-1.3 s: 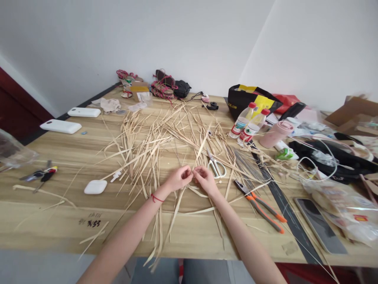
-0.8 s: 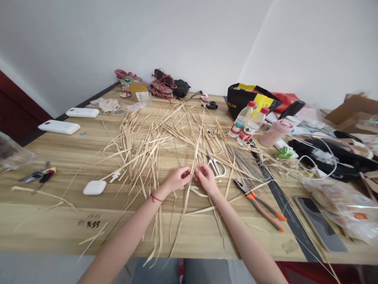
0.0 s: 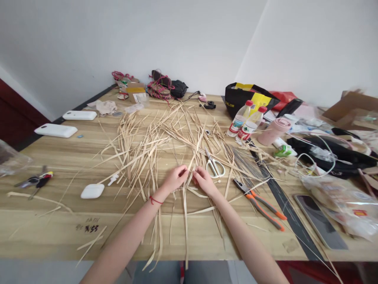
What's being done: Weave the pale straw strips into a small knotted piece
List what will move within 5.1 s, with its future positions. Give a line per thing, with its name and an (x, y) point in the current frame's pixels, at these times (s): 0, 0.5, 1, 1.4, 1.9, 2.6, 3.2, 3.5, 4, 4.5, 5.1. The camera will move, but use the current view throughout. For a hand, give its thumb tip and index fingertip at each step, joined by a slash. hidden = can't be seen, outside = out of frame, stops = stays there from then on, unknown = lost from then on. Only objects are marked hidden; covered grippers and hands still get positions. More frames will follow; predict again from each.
bunch of pale woven straw strips: (190, 172) (190, 172) (190, 171) (191, 171) (191, 172) (190, 170) (191, 168) (191, 167) (185, 164) (179, 163) (179, 164)
white-handled scissors: (213, 163) (213, 163) (213, 163) (213, 163) (213, 163) (213, 163) (213, 163) (213, 163) (212, 160) (203, 165) (200, 167)
left hand: (189, 172)/(187, 178) (189, 172)/(187, 177) (189, 173)/(192, 170) (188, 174)/(192, 171) (188, 174)/(192, 172) (188, 172)/(192, 167) (192, 174)/(194, 166) (192, 175)/(194, 165) (188, 171)/(189, 162) (182, 168)/(183, 159) (182, 169)/(183, 159)
right hand: (193, 172)/(195, 177) (192, 173)/(194, 177) (192, 173)/(193, 178) (191, 173)/(194, 178) (191, 174)/(193, 178) (192, 172)/(192, 175) (193, 171)/(192, 176) (201, 168)/(198, 168) (214, 168)/(215, 161) (208, 171)/(207, 164) (205, 174)/(203, 167)

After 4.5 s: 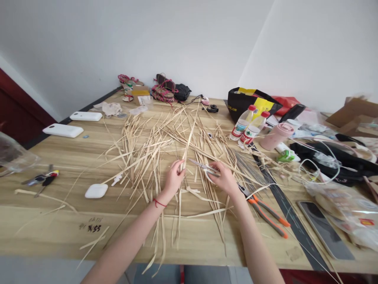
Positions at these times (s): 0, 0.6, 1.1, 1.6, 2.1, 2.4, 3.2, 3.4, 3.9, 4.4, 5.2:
bunch of pale woven straw strips: (182, 166) (182, 166) (182, 166) (182, 167) (182, 166) (181, 165) (185, 166) (185, 167) (192, 170) (193, 171) (195, 174)
white-handled scissors: (206, 168) (203, 170) (203, 170) (202, 170) (204, 169) (215, 164) (219, 166) stops
left hand: (185, 171)/(186, 161) (185, 171)/(186, 162) (185, 171)/(187, 162) (184, 171)/(186, 162) (184, 170)/(185, 161) (185, 168)/(183, 159) (188, 169)/(188, 161) (188, 169)/(187, 160) (191, 172)/(194, 168) (193, 176)/(196, 163) (195, 177)/(195, 163)
right hand: (210, 174)/(210, 167) (208, 177)/(206, 170) (207, 177)/(205, 170) (207, 176)/(206, 170) (209, 175)/(207, 169) (217, 169)/(217, 163) (191, 184)/(185, 179) (187, 185)/(182, 183) (192, 180)/(191, 175) (195, 178)/(193, 171) (197, 176)/(199, 168)

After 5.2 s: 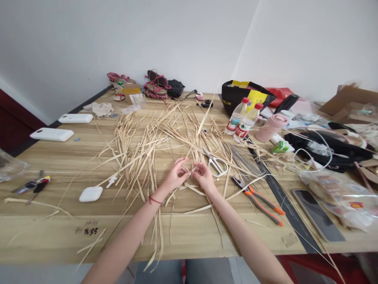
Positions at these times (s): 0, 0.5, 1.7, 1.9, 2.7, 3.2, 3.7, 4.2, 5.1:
bunch of pale woven straw strips: (191, 170) (190, 171) (188, 170) (188, 170) (185, 166) (188, 168) stops
left hand: (190, 174)/(190, 160) (189, 173)/(187, 157) (186, 171)/(184, 155) (186, 170)/(183, 154) (183, 167)/(187, 164) (188, 173)/(190, 163) (190, 173)/(191, 162) stops
right hand: (192, 173)/(195, 165) (193, 172)/(201, 163) (188, 174)/(191, 168) (188, 174)/(189, 171) (189, 173)/(189, 173) (191, 170)/(192, 171) (190, 175)/(190, 180) (190, 175)/(190, 180) (192, 170)/(192, 176)

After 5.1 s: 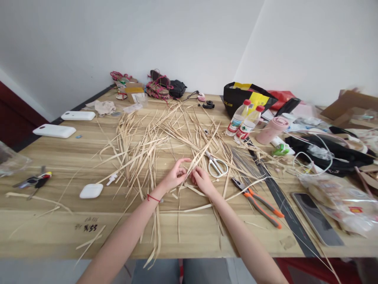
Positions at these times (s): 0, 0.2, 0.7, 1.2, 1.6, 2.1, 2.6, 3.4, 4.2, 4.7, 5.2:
left hand: (190, 175)/(190, 161) (189, 175)/(191, 160) (189, 175)/(191, 161) (187, 172)/(188, 159) (189, 174)/(190, 160) (187, 172)/(188, 159) (188, 172)/(189, 160) (176, 168)/(180, 167) (184, 169)/(186, 161) (191, 180)/(193, 178) (187, 170)/(190, 170)
right hand: (192, 170)/(192, 176) (192, 170)/(192, 175) (190, 175)/(191, 178) (191, 174)/(191, 177) (192, 171)/(192, 175) (190, 174)/(191, 178) (192, 172)/(192, 176) (195, 176)/(193, 175) (191, 172)/(187, 182) (201, 164)/(201, 165) (188, 179)/(193, 181)

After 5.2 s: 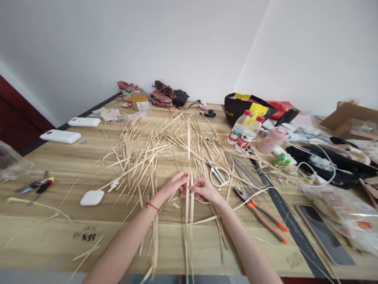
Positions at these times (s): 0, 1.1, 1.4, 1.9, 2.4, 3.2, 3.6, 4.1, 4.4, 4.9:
left hand: (190, 178)/(192, 179) (195, 187)/(190, 195) (194, 187)/(191, 197) (193, 185)/(192, 194) (192, 186)/(192, 194) (191, 187)/(188, 194) (192, 186)/(187, 193) (192, 185)/(189, 190) (193, 186)/(189, 192) (193, 185)/(190, 189)
right hand: (190, 188)/(195, 189) (193, 180)/(193, 184) (193, 180)/(194, 185) (193, 182)/(194, 187) (193, 183)/(193, 187) (193, 188)/(194, 192) (193, 184)/(195, 191) stops

